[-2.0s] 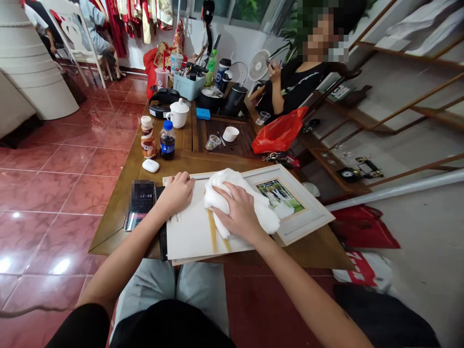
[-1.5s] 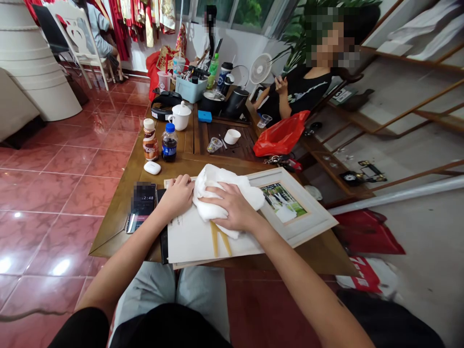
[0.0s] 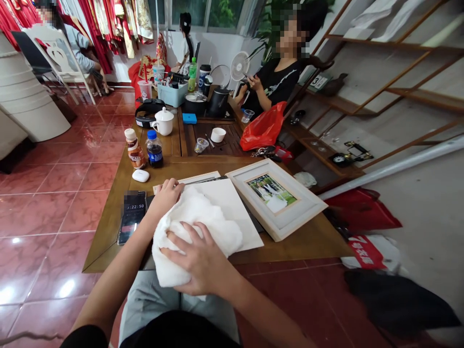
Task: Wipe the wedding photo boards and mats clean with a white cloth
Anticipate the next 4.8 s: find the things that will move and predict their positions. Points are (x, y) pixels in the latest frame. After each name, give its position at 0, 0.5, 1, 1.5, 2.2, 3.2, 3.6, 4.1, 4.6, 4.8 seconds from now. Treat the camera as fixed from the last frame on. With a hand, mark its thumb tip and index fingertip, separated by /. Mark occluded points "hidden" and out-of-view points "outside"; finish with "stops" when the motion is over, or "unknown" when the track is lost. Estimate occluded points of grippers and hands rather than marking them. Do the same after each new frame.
white cloth: (194, 232) (247, 236) (220, 232) (218, 234) (236, 203) (231, 223) (228, 234) (217, 226) (214, 192) (214, 194)
right hand: (169, 289)/(160, 249) (227, 262)/(218, 236) (189, 275)/(183, 239) (190, 282)/(183, 244) (216, 212)/(214, 195) (212, 254)/(203, 225) (207, 275)/(197, 240) (200, 271)/(185, 238) (191, 205)/(186, 188) (192, 212)/(185, 193)

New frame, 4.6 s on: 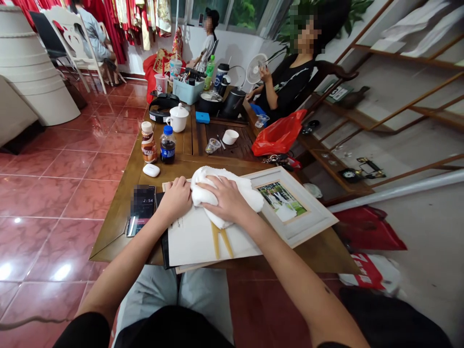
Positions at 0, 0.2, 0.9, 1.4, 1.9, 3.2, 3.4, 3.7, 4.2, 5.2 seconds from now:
white cloth: (225, 193) (224, 196) (224, 233) (211, 224) (221, 239) (224, 192) (221, 193) (224, 211) (221, 230) (214, 256)
right hand: (200, 204)/(195, 186) (200, 211)/(195, 192) (195, 279)/(188, 239) (180, 270)/(175, 233) (200, 306)/(187, 259) (205, 205)/(197, 189) (204, 216)/(193, 198) (210, 248)/(195, 222) (201, 284)/(186, 243) (212, 323)/(189, 283)

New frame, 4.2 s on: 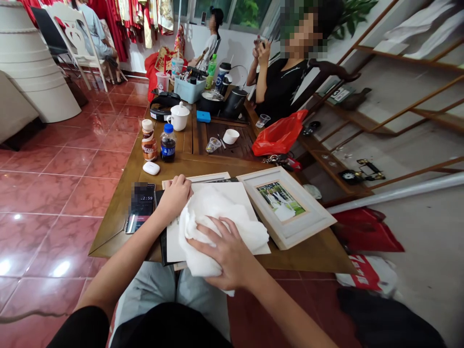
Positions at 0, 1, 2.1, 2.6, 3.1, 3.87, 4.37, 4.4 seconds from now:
white cloth: (219, 228) (212, 253) (308, 214) stops
white wedding portrait board with yellow stand: (212, 220) (214, 220) (211, 221) (212, 221) (213, 222) (233, 241) (245, 231) (247, 238)
left hand: (189, 187)/(190, 192) (188, 187)/(188, 191) (189, 186)/(189, 188) (187, 186)/(185, 189) (186, 185)/(185, 188) (191, 201)/(189, 197) (194, 201)/(192, 193) (196, 202)/(193, 197)
right hand: (198, 280)/(185, 241) (208, 318)/(187, 279) (251, 239)/(252, 220) (210, 252)/(209, 238) (215, 252)/(208, 246) (240, 275)/(232, 280) (252, 260)/(244, 269) (258, 263)/(249, 272)

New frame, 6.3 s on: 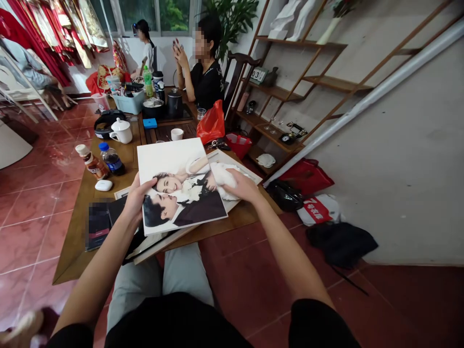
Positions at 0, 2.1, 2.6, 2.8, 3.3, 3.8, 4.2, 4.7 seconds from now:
white cloth: (231, 180) hidden hidden hidden (160, 211) (173, 207) (174, 206) (167, 218)
white wedding portrait board with yellow stand: (180, 185) (229, 180) (229, 181) (229, 182) (229, 186) stops
left hand: (159, 179)/(152, 167) (217, 174)/(214, 170) unknown

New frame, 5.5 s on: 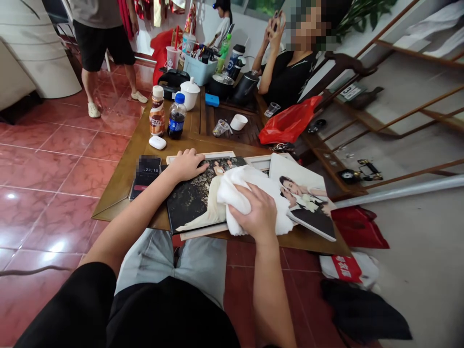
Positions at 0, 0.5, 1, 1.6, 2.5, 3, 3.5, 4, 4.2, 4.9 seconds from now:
white cloth: (251, 198) (220, 211) (248, 209) (226, 223) (249, 217) (235, 215) (230, 213) (253, 209) (248, 210) (259, 215)
left hand: (208, 165)/(202, 162) (209, 170)/(204, 165) (209, 169)/(203, 166) (214, 176)/(209, 172) stops
right hand: (229, 202)/(229, 186) (191, 231)/(192, 202) (221, 217)/(224, 196) (193, 240)/(199, 209) (217, 225)/(222, 202) (205, 227)/(210, 200) (197, 224)/(203, 197) (223, 210)/(230, 190) (216, 212)/(223, 191) (230, 214)/(238, 195)

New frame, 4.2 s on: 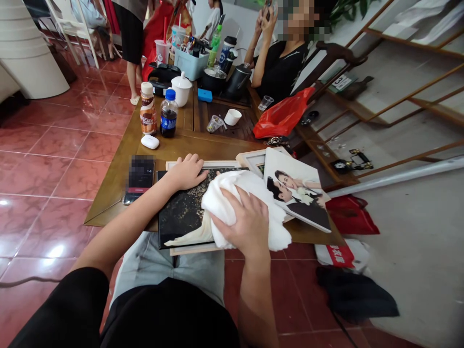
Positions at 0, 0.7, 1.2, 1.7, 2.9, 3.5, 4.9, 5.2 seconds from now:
white cloth: (244, 208) (255, 212) (243, 212) (230, 214) (248, 214) (250, 215) (257, 218) (239, 219)
left hand: (208, 172)/(200, 170) (208, 173)/(201, 170) (208, 173)/(206, 170) (208, 173)/(204, 170) (209, 174)/(205, 170) (196, 203)/(193, 182) (195, 208)/(192, 186) (194, 209)/(192, 186)
right hand: (212, 211)/(219, 189) (226, 212)/(234, 193) (213, 220)/(218, 197) (201, 227)/(205, 201) (220, 220)/(224, 198) (218, 219)/(223, 199) (228, 224)/(231, 201) (211, 231)/(212, 205)

